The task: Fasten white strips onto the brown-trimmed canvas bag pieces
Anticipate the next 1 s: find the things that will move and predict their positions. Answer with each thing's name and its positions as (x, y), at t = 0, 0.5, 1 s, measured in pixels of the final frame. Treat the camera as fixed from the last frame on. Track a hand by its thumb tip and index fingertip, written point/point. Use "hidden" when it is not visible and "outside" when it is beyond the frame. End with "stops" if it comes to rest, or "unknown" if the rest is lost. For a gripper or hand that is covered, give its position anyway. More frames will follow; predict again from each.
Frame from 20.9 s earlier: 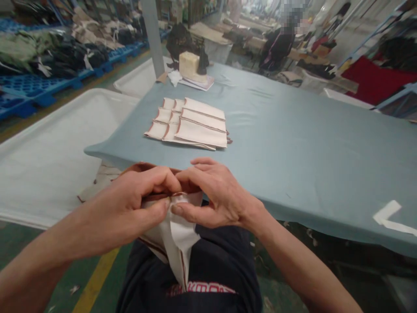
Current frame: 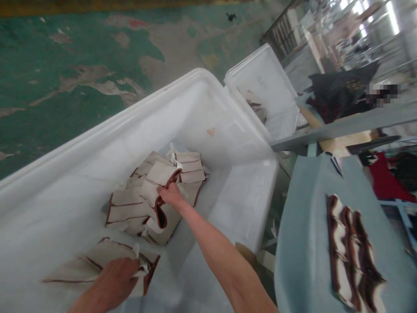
brown-trimmed canvas bag piece: (98, 265) (140, 289) outside
brown-trimmed canvas bag piece: hidden (185, 163) (306, 211)
left hand: (129, 279)/(139, 273) outside/(165, 307) outside

